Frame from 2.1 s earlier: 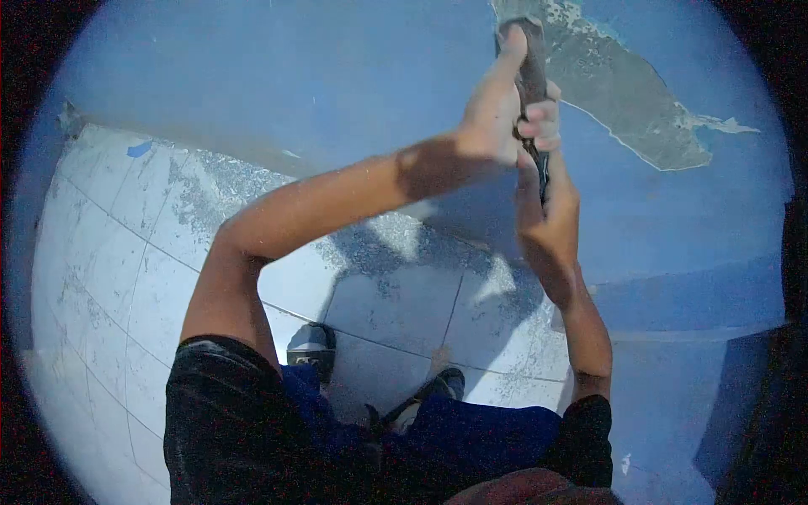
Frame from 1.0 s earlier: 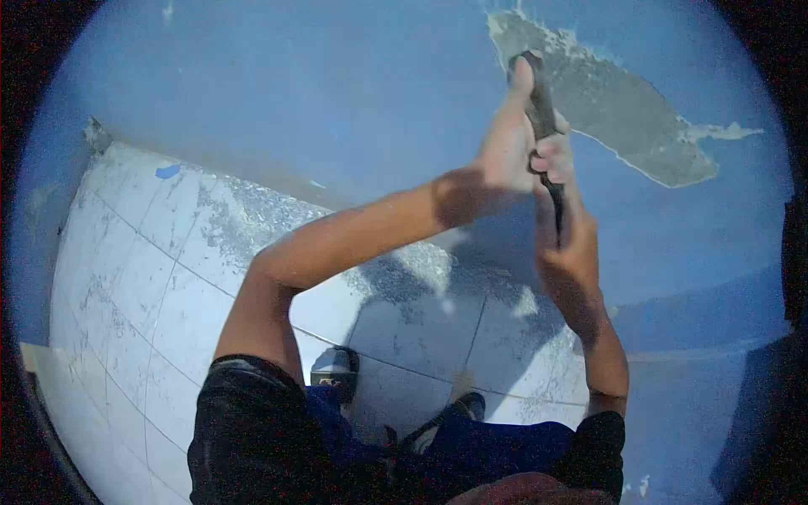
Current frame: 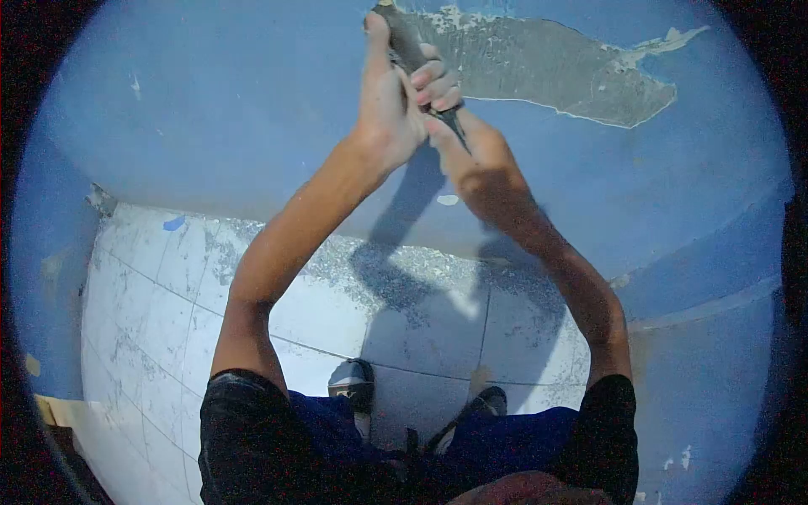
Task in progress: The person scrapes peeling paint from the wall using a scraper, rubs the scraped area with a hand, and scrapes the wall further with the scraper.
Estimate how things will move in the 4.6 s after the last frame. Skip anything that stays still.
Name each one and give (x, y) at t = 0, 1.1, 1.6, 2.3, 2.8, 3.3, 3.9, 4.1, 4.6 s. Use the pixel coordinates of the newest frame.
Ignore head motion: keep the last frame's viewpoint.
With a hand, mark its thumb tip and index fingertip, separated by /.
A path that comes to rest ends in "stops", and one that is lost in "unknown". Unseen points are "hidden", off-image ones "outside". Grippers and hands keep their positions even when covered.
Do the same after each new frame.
metal scraper with black handle: (414, 66) (464, 124) (489, 107) (497, 88) (490, 110) (485, 99) (459, 119) (454, 119) (414, 105)
left hand: (374, 19)/(427, 55) (447, 45)/(494, 92) (486, 37)/(528, 94) (492, 24)/(537, 77) (488, 33)/(535, 85) (468, 26)/(525, 79) (440, 47)/(493, 97) (437, 41)/(489, 98) (396, 36)/(443, 100)
right hand: (431, 133)/(437, 136) (471, 155)/(452, 195) (493, 141)/(466, 183) (505, 127)/(473, 171) (499, 143)/(467, 182) (493, 140)/(467, 185) (462, 158)/(452, 203) (451, 153)/(442, 198) (422, 151)/(394, 180)

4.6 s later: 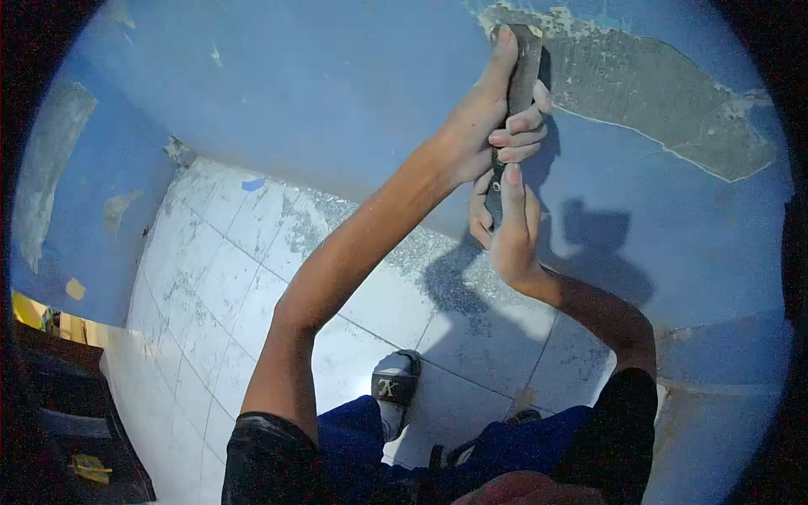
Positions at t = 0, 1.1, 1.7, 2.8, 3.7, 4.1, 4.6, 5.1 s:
metal scraper with black handle: (516, 114) (525, 112) (506, 90) (588, 160) (607, 162) (613, 152) (612, 169) (631, 152)
left hand: (499, 32)/(549, 114) (490, 4)/(553, 76) outside/(530, 54) (610, 63)/(616, 121) (636, 61)/(638, 122) (637, 54)/(636, 115) (639, 73)/(635, 133) (657, 63)/(654, 119)
right hand: (519, 167)/(484, 191) (547, 148)/(517, 193) (526, 134)/(502, 175) (573, 192)/(544, 223) (593, 179)/(567, 220) (598, 185)/(571, 225) (595, 200)/(569, 226) (620, 180)/(588, 225)

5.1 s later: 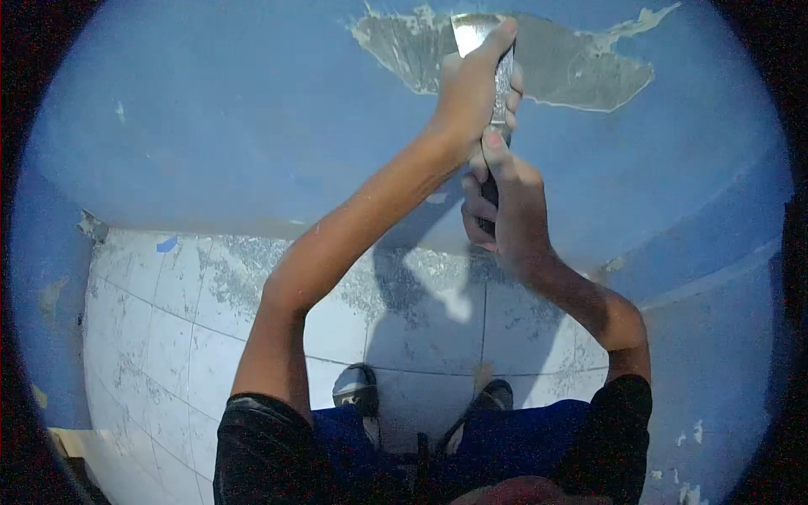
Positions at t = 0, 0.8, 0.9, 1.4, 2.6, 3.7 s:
metal scraper with black handle: (500, 111) (493, 110) (481, 134) (475, 115) (481, 101) (487, 109)
left hand: (512, 33)/(518, 80) (501, 23)/(509, 68) (491, 51)/(493, 87) (463, 33)/(483, 77) (454, 22)/(487, 55) (456, 24)/(487, 57)
right hand: (495, 136)/(478, 183) (484, 131)/(473, 170) (459, 172)/(465, 192) (489, 137)/(471, 182) (503, 130)/(490, 174) (508, 137)/(499, 184)

